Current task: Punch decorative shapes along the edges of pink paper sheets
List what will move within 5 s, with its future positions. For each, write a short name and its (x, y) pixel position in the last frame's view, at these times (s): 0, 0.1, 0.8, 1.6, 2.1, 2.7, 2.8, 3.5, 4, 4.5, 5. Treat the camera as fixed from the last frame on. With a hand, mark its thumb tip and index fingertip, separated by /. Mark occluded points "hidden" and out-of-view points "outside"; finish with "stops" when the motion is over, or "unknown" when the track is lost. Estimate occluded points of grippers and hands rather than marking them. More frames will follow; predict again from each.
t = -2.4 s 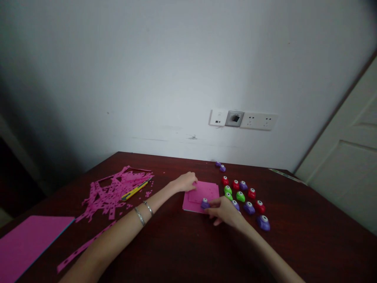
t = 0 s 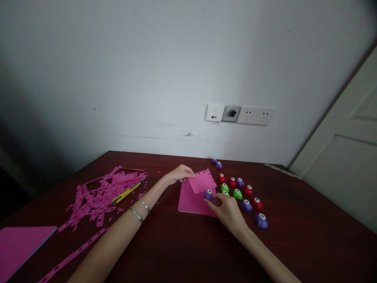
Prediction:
purple craft punch: (209, 195) (209, 194) (209, 196) (210, 195) (206, 196) (202, 199) (202, 201) (203, 203) (199, 203) stops
small pink punched paper sheet: (202, 182) (203, 183) (204, 185) (203, 185) (205, 187) (206, 191) (206, 191) (206, 193) stops
left hand: (197, 176)/(195, 178) (197, 178)/(196, 180) (198, 179)/(197, 181) (197, 179)/(196, 181) (200, 182)/(198, 183) (203, 185)/(199, 187) (202, 186)/(200, 188) (203, 189)/(202, 189) (203, 189)/(202, 189) (203, 189)/(202, 190) (195, 182)/(197, 183)
right hand: (208, 200)/(213, 206) (207, 199)/(214, 207) (208, 201)/(215, 208) (208, 199)/(215, 206) (206, 201)/(212, 206) (202, 204)/(206, 206) (202, 205)/(206, 207) (202, 202)/(208, 210) (198, 204)/(203, 210) (197, 203)/(202, 209) (206, 205)/(209, 206)

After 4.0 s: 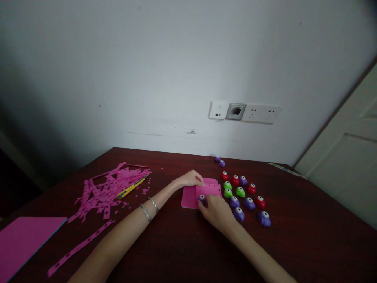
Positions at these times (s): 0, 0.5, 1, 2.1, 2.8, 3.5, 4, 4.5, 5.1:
left hand: (206, 186)/(205, 186) (206, 186)/(205, 187) (198, 179)/(200, 180) (199, 184)/(198, 187) (203, 183)/(194, 190) (206, 200)/(194, 205) (205, 197)/(195, 203) (203, 197)/(191, 203) (207, 201)/(193, 206)
right hand: (201, 200)/(206, 207) (200, 200)/(205, 206) (209, 201)/(212, 203) (205, 204)/(205, 201) (198, 194)/(210, 203) (198, 197)/(208, 204) unknown

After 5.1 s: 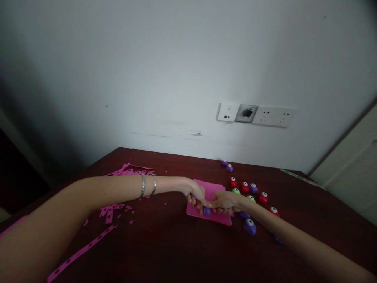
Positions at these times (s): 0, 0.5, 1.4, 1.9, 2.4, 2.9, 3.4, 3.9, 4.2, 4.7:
purple craft punch: (207, 210) (207, 209) (207, 208) (214, 206) (278, 198) stops
purple craft punch: (224, 164) (224, 164) (224, 164) (224, 164) (224, 164) (224, 164) (224, 164) (225, 163) (225, 162) (221, 151)
small pink punched paper sheet: (213, 196) (212, 197) (215, 195) (214, 196) (215, 204) stops
left hand: (215, 211)/(200, 214) (202, 190)/(204, 191) (204, 202)/(207, 201) (206, 202)/(206, 200) (206, 202)/(205, 199) (207, 202)/(205, 200) (216, 169)/(212, 169) (226, 165)/(222, 162) (226, 164)/(222, 162) (222, 154)/(219, 153)

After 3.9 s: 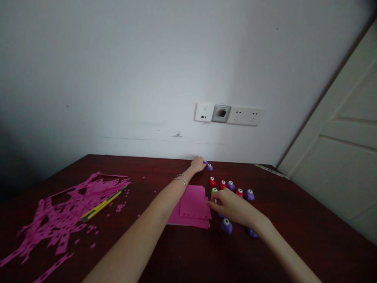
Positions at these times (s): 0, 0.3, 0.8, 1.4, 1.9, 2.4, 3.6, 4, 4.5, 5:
purple craft punch: (206, 164) (205, 163) (201, 152) (183, 176) (186, 202) (188, 208) (199, 215) (199, 218) (203, 216) (203, 210)
small pink punched paper sheet: (195, 208) (195, 208) (195, 208) (195, 208) (195, 208) (195, 208) (193, 206) (193, 206) (190, 184) (186, 186)
left hand: (206, 165)/(203, 162) (206, 165)/(203, 163) (201, 154)/(199, 154) (182, 181)/(186, 176) (186, 207)/(191, 203) (187, 214)/(192, 212) (190, 202)/(191, 198) (190, 200)/(190, 201) (183, 183)/(184, 181) (179, 191)/(177, 192)
right hand: (209, 202)/(216, 211) (210, 201)/(216, 209) (210, 200)/(218, 210) (205, 202)/(207, 208) (192, 210)/(190, 204) (190, 213)/(194, 214) (202, 220)/(206, 226) (204, 223)/(206, 227) (208, 223)/(206, 221) (204, 216)/(205, 216)

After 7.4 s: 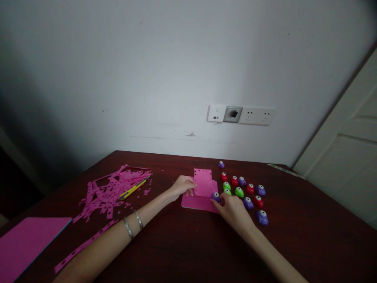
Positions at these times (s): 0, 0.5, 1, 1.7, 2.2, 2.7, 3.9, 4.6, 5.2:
purple craft punch: (216, 197) (214, 197) (213, 199) (211, 201) stops
small pink punched paper sheet: (203, 182) (204, 185) (205, 186) (205, 191) (204, 195) stops
left hand: (198, 186)/(196, 188) (199, 188)/(197, 190) (199, 190)/(197, 191) (199, 193)/(198, 190) (199, 194)/(201, 194) (205, 188)/(201, 196) (219, 196)/(208, 201) (219, 199)/(204, 204) (214, 198)/(203, 199)
right hand: (215, 199)/(220, 205) (213, 200)/(219, 205) (212, 201)/(217, 207) (210, 205)/(215, 209) (217, 199)/(223, 207) (210, 192)/(223, 207) (209, 197)/(220, 208) stops

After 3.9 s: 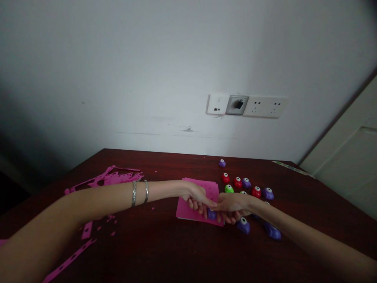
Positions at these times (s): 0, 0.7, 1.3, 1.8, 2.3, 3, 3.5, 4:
purple craft punch: (211, 214) (211, 213) (211, 215) (211, 216) (211, 213) (217, 220) (253, 219) (290, 218)
left hand: (221, 208)/(208, 213) (221, 211)/(203, 216) (216, 210)/(202, 211) (196, 208)/(196, 207) stops
right hand: (209, 208)/(223, 223) (206, 206)/(223, 221) (208, 206)/(221, 218) (209, 206)/(219, 219) (207, 216)/(217, 219) (215, 222)/(223, 231) unknown

